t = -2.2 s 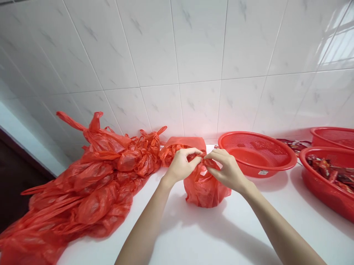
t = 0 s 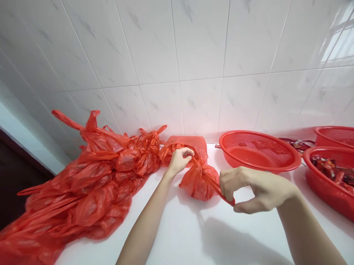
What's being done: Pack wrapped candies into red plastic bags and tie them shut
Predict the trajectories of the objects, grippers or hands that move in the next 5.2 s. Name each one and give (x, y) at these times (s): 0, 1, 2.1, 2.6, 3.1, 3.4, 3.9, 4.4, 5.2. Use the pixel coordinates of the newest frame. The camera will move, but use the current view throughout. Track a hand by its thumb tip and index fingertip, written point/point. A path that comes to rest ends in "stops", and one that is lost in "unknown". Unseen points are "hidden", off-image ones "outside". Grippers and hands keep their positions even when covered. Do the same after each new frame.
red plastic bag: (201, 182) (212, 195) (224, 200) (167, 139) (149, 139) stops
left hand: (190, 158)/(194, 155) (217, 160)/(213, 145) (233, 178)/(229, 185) (169, 115)/(167, 119) (147, 123)/(139, 116) (175, 139)/(178, 138) (197, 163)/(199, 158) (192, 158)/(194, 153) (180, 158)/(182, 157)
right hand: (233, 206)/(236, 214) (218, 158)/(212, 148) (238, 147)/(241, 140) (255, 143)/(253, 137) (246, 147)/(242, 144) (227, 158)/(224, 157) (205, 183)/(199, 162) (204, 171)/(205, 149) (203, 174)/(203, 151)

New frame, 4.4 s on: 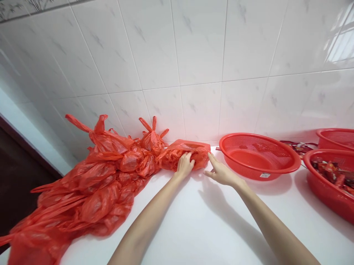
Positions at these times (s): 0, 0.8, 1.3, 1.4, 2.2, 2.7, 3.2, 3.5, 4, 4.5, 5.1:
red plastic bag: hidden hidden hidden hidden (186, 164) (192, 170) (205, 158) (213, 165) (228, 180) (215, 166) (219, 169)
left hand: (192, 160)/(195, 154) (181, 159)/(182, 158) (182, 157)/(184, 157) (183, 156)/(186, 158) (185, 152)/(185, 153) (192, 156)/(195, 158) (195, 167)/(196, 162) (196, 158)/(197, 160) (222, 184)/(215, 149) (190, 160)/(197, 162) (196, 173)/(199, 166)
right hand: (204, 172)/(204, 151) (203, 175)/(203, 152) (201, 178)/(199, 155) (200, 179)/(198, 156) (202, 169)/(202, 157) (202, 164)/(198, 164) (230, 143)/(226, 146) (246, 133)/(243, 138) (234, 136)/(230, 141) (242, 138)/(249, 151) (244, 143)/(242, 135)

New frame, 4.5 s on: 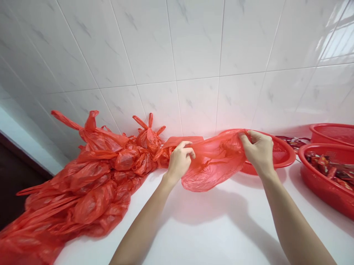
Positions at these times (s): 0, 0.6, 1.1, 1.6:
red plastic bag: (213, 162) (217, 165) (212, 185) (207, 188)
left hand: (187, 156)/(195, 158) (193, 169)/(197, 163) (183, 166)/(187, 169) (175, 182)/(182, 179)
right hand: (240, 134)/(247, 146) (242, 138)/(240, 130) (220, 204)/(207, 186) (225, 213)/(207, 184)

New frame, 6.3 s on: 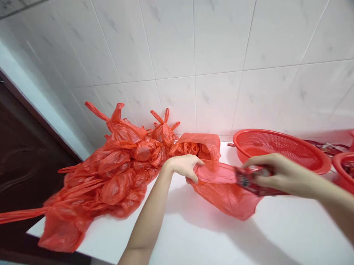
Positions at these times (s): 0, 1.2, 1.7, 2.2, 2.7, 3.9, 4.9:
red plastic bag: (226, 191) (217, 185) (215, 183) (218, 161) (225, 173) (227, 175) (218, 163)
handful of wrapped candies: hidden (212, 191) (211, 188) (216, 171) (217, 176) (225, 176) hidden
left hand: (195, 183)/(203, 174) (184, 178)/(199, 165) (183, 166)/(190, 165) (185, 160)/(188, 153) (185, 180)/(191, 172) (196, 173)/(195, 176) (188, 154)/(189, 151)

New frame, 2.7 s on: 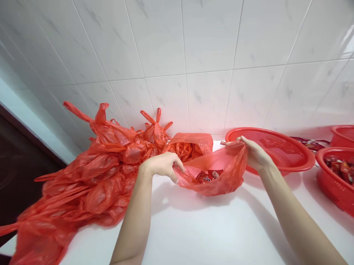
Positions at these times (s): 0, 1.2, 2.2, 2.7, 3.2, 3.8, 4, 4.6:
red plastic bag: (217, 173) (219, 175) (210, 163) (203, 177) (212, 186) (209, 184) (210, 182) (215, 184)
handful of wrapped candies: (209, 177) (217, 176) hidden hidden hidden hidden hidden hidden
left hand: (176, 183)/(183, 173) (189, 174)/(188, 177) (179, 155)/(181, 152) (197, 154)/(195, 157) (204, 168)/(203, 173) (210, 162)/(201, 166) (201, 164)/(201, 162) (207, 174)/(214, 174)
right hand: (240, 136)/(238, 145) (241, 148)/(231, 144) (234, 144)/(231, 153) (204, 158)/(212, 168) (203, 175)/(205, 176) (200, 164)/(207, 175) (203, 158)/(207, 170) (206, 161)/(207, 169)

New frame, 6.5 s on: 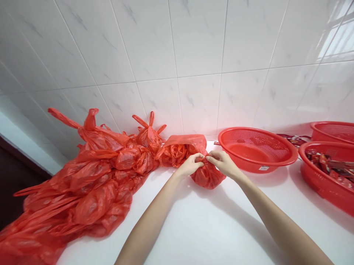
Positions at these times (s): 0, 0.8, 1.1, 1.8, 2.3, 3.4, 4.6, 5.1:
red plastic bag: (209, 174) (202, 174) (200, 176) (214, 175) (218, 177) (133, 139) stops
red plastic bag: hidden hidden hidden hidden hidden hidden (204, 183) (205, 168)
left hand: (204, 165)/(205, 161) (197, 165)/(198, 160) (193, 165)/(193, 161) (212, 157)/(210, 153) (218, 163)/(214, 172) (185, 155)/(186, 152) (174, 147)/(171, 153) (203, 158)/(200, 152)
right hand: (206, 157)/(210, 163) (211, 174)/(213, 177) (215, 183)/(216, 186) (209, 156)/(213, 158) (212, 152)/(216, 154) (201, 182)/(190, 168) (202, 162)/(204, 165) (204, 161)/(202, 151)

